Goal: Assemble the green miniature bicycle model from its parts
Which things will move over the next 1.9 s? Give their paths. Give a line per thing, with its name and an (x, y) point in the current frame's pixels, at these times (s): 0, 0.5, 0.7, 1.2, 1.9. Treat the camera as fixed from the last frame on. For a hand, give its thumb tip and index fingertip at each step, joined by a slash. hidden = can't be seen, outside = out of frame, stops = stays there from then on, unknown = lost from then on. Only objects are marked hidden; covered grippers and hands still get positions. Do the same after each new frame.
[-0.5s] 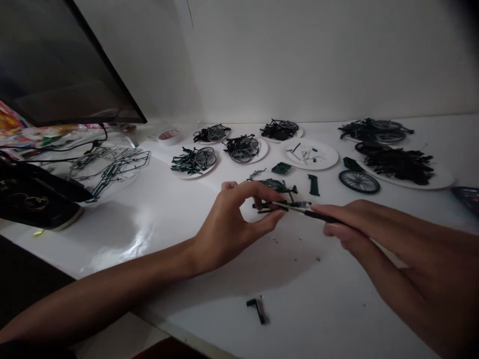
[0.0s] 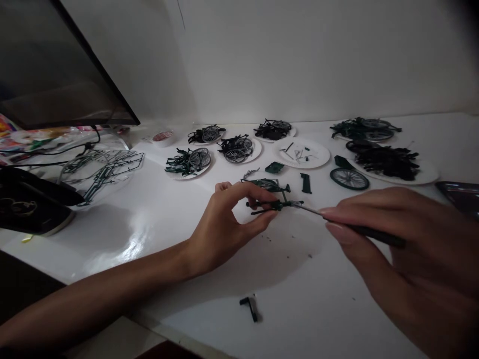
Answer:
small black-handled screwdriver: (313, 220) (325, 230) (321, 233) (316, 229) (310, 227)
left hand: (279, 214)/(274, 202) (279, 217)/(275, 205) (275, 216)/(274, 207) (275, 213)/(276, 206) (275, 214)/(283, 206)

